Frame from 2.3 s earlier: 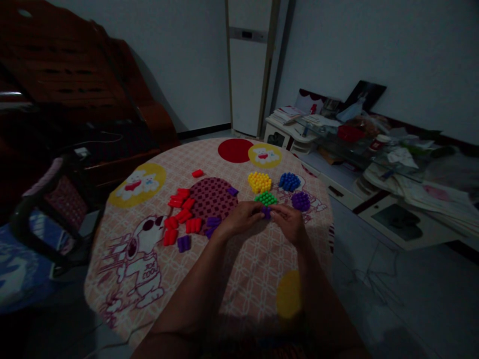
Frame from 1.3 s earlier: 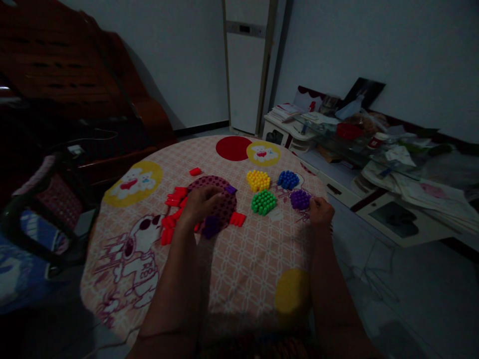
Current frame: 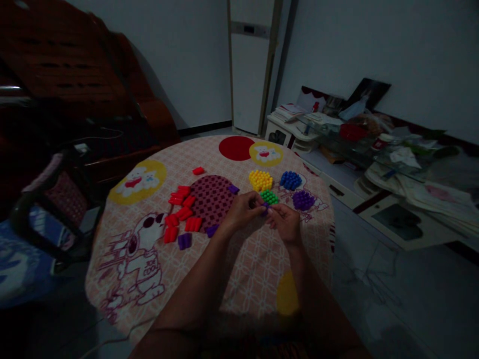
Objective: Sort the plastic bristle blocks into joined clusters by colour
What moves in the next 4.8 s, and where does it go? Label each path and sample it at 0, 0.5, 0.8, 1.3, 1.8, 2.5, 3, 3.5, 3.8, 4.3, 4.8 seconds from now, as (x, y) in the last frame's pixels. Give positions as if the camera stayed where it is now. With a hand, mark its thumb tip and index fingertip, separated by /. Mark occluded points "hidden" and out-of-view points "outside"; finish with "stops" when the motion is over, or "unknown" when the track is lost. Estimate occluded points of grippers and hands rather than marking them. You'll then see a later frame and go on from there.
purple bristle block: (265, 209) (293, 199) (293, 200) hidden hidden hidden hidden hidden hidden hidden hidden
purple bristle block: (234, 189) (234, 189) (234, 189) (234, 189) (258, 206) (299, 207) (299, 207) hidden hidden hidden hidden
purple bristle block: (212, 231) (212, 231) (212, 231) (212, 231) (212, 231) (212, 231) (212, 232) (211, 233) (236, 227) (279, 216) (309, 212)
left hand: (265, 209)/(262, 207) (249, 200)/(250, 199) (238, 195)/(238, 195) (237, 191)/(238, 186) (257, 214)/(262, 200) (257, 207)/(261, 199) (241, 205)/(245, 199) (216, 233)/(218, 224) (243, 218)/(244, 215) (267, 212)/(266, 215) (259, 209)/(259, 211)
right hand: (268, 210)/(267, 211) (295, 199)/(295, 200) (293, 203)/(294, 203) (289, 203)/(288, 205) (270, 212)/(267, 208) (302, 209)/(302, 207) (303, 210)/(303, 206) (306, 209)/(305, 206) (275, 220)/(274, 218) (279, 218)/(279, 216) (311, 213)/(312, 210)

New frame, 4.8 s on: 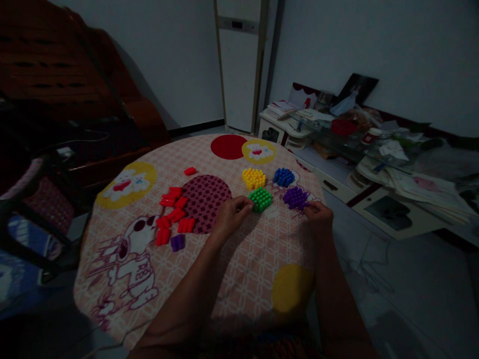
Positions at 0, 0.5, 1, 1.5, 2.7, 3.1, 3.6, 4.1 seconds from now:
purple bristle block: (177, 242) (177, 242) (177, 242) (177, 242) (231, 230) (252, 220) (310, 202) (307, 200)
left hand: (252, 206)/(252, 209) (216, 199)/(217, 199) (179, 237)/(179, 232) (193, 222)/(191, 218) (236, 225)/(232, 223) (252, 212)/(248, 217) (254, 222)/(250, 223) (249, 219)/(247, 221)
right hand: (304, 208)/(305, 205) (306, 208)/(306, 204) (311, 204)/(311, 201) (265, 217)/(263, 217) (247, 231)/(247, 219) (256, 223)/(253, 222) (314, 202)/(313, 203) (309, 202)/(309, 203)

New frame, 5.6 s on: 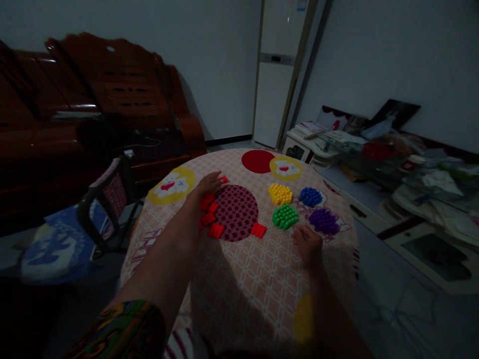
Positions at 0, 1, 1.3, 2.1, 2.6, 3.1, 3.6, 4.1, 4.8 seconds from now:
red bristle block: (224, 179) (231, 216) (231, 216) (231, 216) (231, 216) (231, 216) (238, 214) (304, 241) (307, 240)
red bristle block: hidden (200, 250) (210, 250) stops
red bristle block: hidden hidden hidden (259, 230) (273, 240) (307, 232) (306, 233) (308, 236) (310, 236)
red bristle block: hidden (216, 224) (220, 225) (231, 230) stops
left hand: (222, 181)/(223, 175) (206, 219)/(212, 211) (226, 211)/(224, 202) (260, 234)/(266, 213) (275, 246)/(280, 220) (252, 217)/(255, 207) (238, 213)/(239, 208) (296, 241)/(306, 229) (302, 237)/(311, 223)
right hand: (295, 228)/(292, 233) (257, 240)/(251, 239) (271, 235)/(266, 235) (267, 236)/(261, 230) (276, 243)/(274, 245) (309, 235)/(308, 237) (308, 236)/(307, 238) (321, 235)/(311, 241) (319, 236)/(310, 243)

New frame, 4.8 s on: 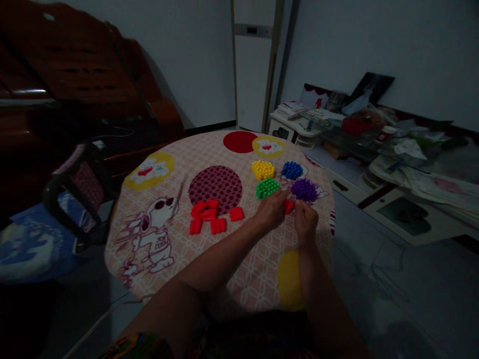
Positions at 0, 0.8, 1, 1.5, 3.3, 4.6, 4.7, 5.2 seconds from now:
red bristle block: (199, 206) (199, 206) (199, 206) (199, 206) (199, 199) (277, 208) stops
red bristle block: (209, 214) (210, 216) (210, 212) (270, 214) (282, 211) hidden hidden hidden
left hand: (283, 206)/(291, 192) (206, 218)/(213, 210) (212, 214)/(215, 208) (261, 211)/(268, 210) (201, 200)/(197, 199) (274, 213)/(276, 211) (275, 212)/(277, 211) (233, 197)/(237, 191)

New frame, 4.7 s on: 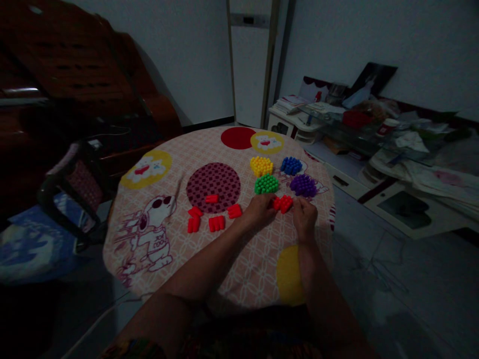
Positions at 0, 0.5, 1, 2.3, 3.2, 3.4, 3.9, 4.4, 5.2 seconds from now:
red bristle block: (217, 223) (217, 223) (217, 220) (288, 209) (287, 210) (287, 210) (287, 210) hidden hidden
red bristle block: (235, 211) (235, 211) (235, 211) (235, 211) (237, 212) (238, 212) (255, 210) (276, 211) (281, 212)
left hand: (274, 209)/(276, 208) (231, 194)/(235, 188) (217, 227)/(222, 218) (295, 212)/(294, 209) (253, 208)/(255, 200) (236, 215)/(240, 211) (255, 212)/(256, 214) (277, 217)/(277, 215) (284, 219)/(285, 206)
right hand: (295, 199)/(292, 209) (295, 199)/(292, 209) (296, 199)/(292, 209) (308, 197)/(299, 201) stops

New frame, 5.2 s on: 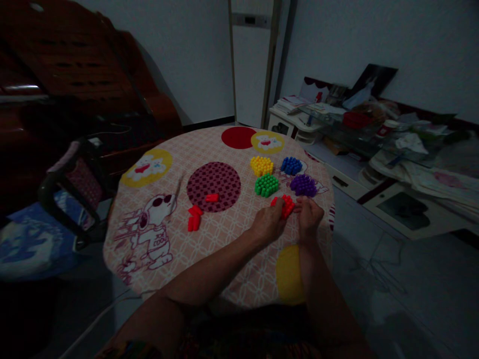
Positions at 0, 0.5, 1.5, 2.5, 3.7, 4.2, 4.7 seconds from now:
red bristle block: (194, 223) (194, 223) (194, 223) (194, 223) (192, 222) (242, 207) (272, 210)
red bristle block: (195, 211) (195, 211) (226, 193) (275, 210) hidden hidden hidden
left hand: (285, 219)/(285, 205) (262, 206)/(261, 200) (225, 191)/(226, 186) (278, 221)/(272, 213) (195, 224)/(188, 220) (243, 211)/(245, 205) (271, 208)/(270, 206)

